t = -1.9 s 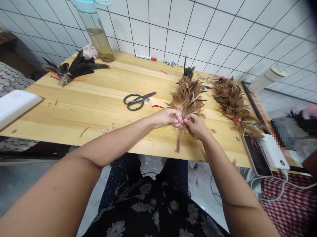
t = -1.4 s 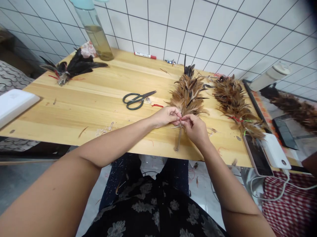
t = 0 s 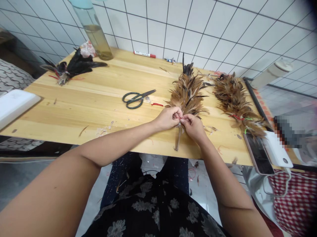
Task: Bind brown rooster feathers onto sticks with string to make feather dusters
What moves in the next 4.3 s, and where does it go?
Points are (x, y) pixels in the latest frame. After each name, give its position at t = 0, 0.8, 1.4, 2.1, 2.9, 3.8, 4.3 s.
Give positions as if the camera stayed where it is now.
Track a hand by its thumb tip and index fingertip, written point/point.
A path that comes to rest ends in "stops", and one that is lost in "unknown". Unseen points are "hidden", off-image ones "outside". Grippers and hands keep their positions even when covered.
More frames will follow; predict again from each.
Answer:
brown feather duster with black tip: (187, 95) (186, 93) (186, 93) (186, 94) (189, 95) (191, 95) (184, 70)
left hand: (180, 121)/(181, 118) (179, 118)/(180, 118) (181, 119)/(180, 117) (179, 120)/(177, 120) (193, 126)/(180, 122) (187, 115)/(176, 119) (181, 96)/(177, 105)
right hand: (182, 120)/(181, 121) (183, 118)/(181, 118) (183, 117)/(181, 119) (190, 118)/(187, 120) (197, 121)/(195, 124) (171, 122)/(173, 121) (170, 120)/(169, 118)

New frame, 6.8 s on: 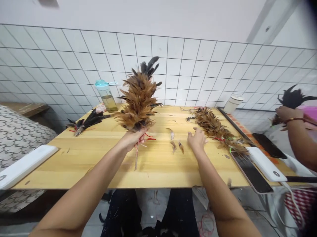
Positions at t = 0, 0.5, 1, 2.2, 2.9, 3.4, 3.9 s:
brown feather duster with black tip: hidden hidden (164, 103) (119, 97) (130, 106) (141, 117) hidden
brown feather duster: (209, 123) (211, 125) (201, 100) (140, 86) (144, 97) (155, 109) hidden
right hand: (190, 132)/(193, 129) (215, 139)/(223, 138) (210, 119)/(206, 121) (171, 139)/(174, 132) (160, 145)/(158, 147) (162, 138)/(165, 139) (159, 144)/(155, 145)

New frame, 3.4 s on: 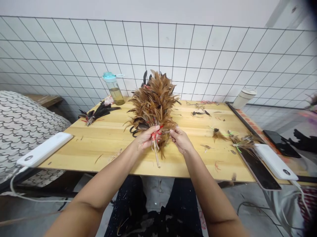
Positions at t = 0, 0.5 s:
right hand: (168, 130)/(171, 132) (165, 136)/(161, 137)

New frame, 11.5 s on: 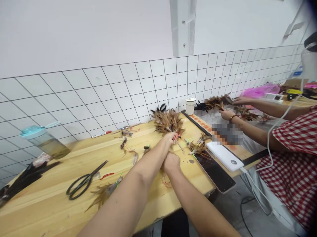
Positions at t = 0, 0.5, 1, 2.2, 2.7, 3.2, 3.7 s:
small brown feather bundle with green tie: (198, 147) (198, 147) (198, 147) (198, 147) (198, 147) (198, 147) (213, 151)
small brown feather tuft with green tie: hidden hidden hidden (146, 134) (166, 141) (190, 143) (199, 147)
right hand: (164, 159)/(164, 159) (166, 156)/(166, 155) (167, 155)/(167, 154) (165, 153)/(168, 154) (161, 150)/(161, 155) (192, 163)/(190, 175) (206, 157)/(200, 161)

